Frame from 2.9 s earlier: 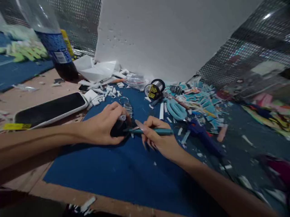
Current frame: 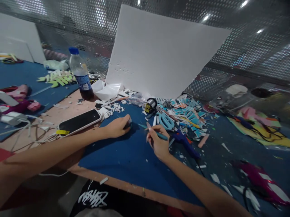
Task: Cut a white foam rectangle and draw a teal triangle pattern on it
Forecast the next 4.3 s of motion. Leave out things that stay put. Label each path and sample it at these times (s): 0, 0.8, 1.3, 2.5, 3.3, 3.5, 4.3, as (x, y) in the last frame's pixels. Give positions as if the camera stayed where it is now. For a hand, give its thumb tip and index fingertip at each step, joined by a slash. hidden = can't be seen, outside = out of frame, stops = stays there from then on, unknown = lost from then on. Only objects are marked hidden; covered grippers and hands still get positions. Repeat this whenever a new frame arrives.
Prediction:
teal marker pen: (154, 132) (142, 132) (135, 137) (135, 111) (133, 105) (133, 105) hidden
white foam sheet piece: (109, 91) (109, 91) (109, 91) (111, 89) (112, 89) (112, 88) (128, 95)
left hand: (132, 129)/(132, 123) (131, 134)/(132, 128) (130, 138)/(132, 132) (110, 102)/(111, 97) (107, 98)/(109, 93) (109, 95)/(110, 90) (129, 112)/(133, 102)
right hand: (148, 125)/(150, 131) (140, 132)/(138, 132) (139, 140)/(132, 137) (134, 117)/(136, 112) (137, 113)/(140, 107) (131, 114)/(132, 107) (125, 117)/(121, 109)

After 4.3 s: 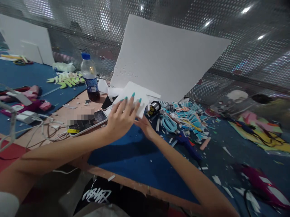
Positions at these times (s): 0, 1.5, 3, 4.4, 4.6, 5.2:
white foam sheet piece: (135, 98) (135, 108) (147, 120) (131, 110) (132, 112) (135, 116)
left hand: (135, 114)/(139, 105) (125, 109)/(126, 108) (132, 117)/(132, 115) (115, 107)/(116, 106) (117, 108)/(117, 107) (121, 112)/(121, 111)
right hand: (131, 119)/(127, 111) (147, 136)/(153, 142) (150, 127)/(147, 126) (202, 134)/(198, 130) (201, 145)/(197, 140) (202, 143)/(207, 146)

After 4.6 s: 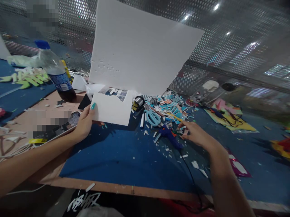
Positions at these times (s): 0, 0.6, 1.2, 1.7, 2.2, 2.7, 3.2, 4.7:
white foam sheet piece: (111, 109) (115, 113) (119, 126) (118, 137) stops
green utility knife: hidden (185, 131) (187, 123) (139, 126) (123, 124) (120, 122) (118, 124) (119, 126)
left hand: (96, 107)/(98, 105) (102, 110)/(103, 109) (110, 125)/(109, 119) (113, 163)/(121, 155) (117, 172)/(134, 151) (118, 170)/(134, 150) (118, 171)/(134, 150) (121, 157)/(132, 155)
right hand: (181, 134)/(179, 130) (183, 132)/(187, 134) (197, 127)/(200, 131) (141, 129)/(135, 123) (128, 125)/(128, 125) (127, 123)/(115, 118) (127, 126)/(111, 123) (131, 129)/(114, 125)

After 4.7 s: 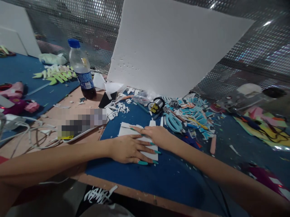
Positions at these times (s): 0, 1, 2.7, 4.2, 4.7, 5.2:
green utility knife: (137, 129) (143, 132) hidden (144, 111) (148, 109) (147, 118)
long white foam offcut: hidden hidden (155, 129) (133, 114) (137, 115) (150, 126)
left hand: (142, 163)/(152, 163) (141, 163)/(153, 164) (142, 164)/(154, 165) (136, 155)/(146, 148) (137, 158)/(145, 150) (135, 160)/(144, 151)
right hand: (150, 134)/(132, 127) (159, 136)/(139, 129) unknown

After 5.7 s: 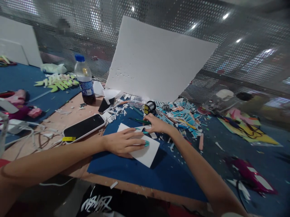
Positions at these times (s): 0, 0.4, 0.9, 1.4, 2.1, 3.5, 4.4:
white foam sheet piece: (138, 145) (138, 145) (138, 144) (135, 135) (127, 127) (136, 128) (140, 141)
green utility knife: (143, 122) (149, 117) (163, 87) (153, 106) (145, 120) (150, 124) hidden
long white foam offcut: (146, 128) (142, 121) (153, 94) (153, 101) stops
right hand: (142, 127)/(141, 122) (148, 118)/(149, 115) (160, 92)/(163, 86) (150, 109)/(152, 107) (145, 121)/(147, 115) (156, 124)/(157, 121) (166, 144)/(149, 133)

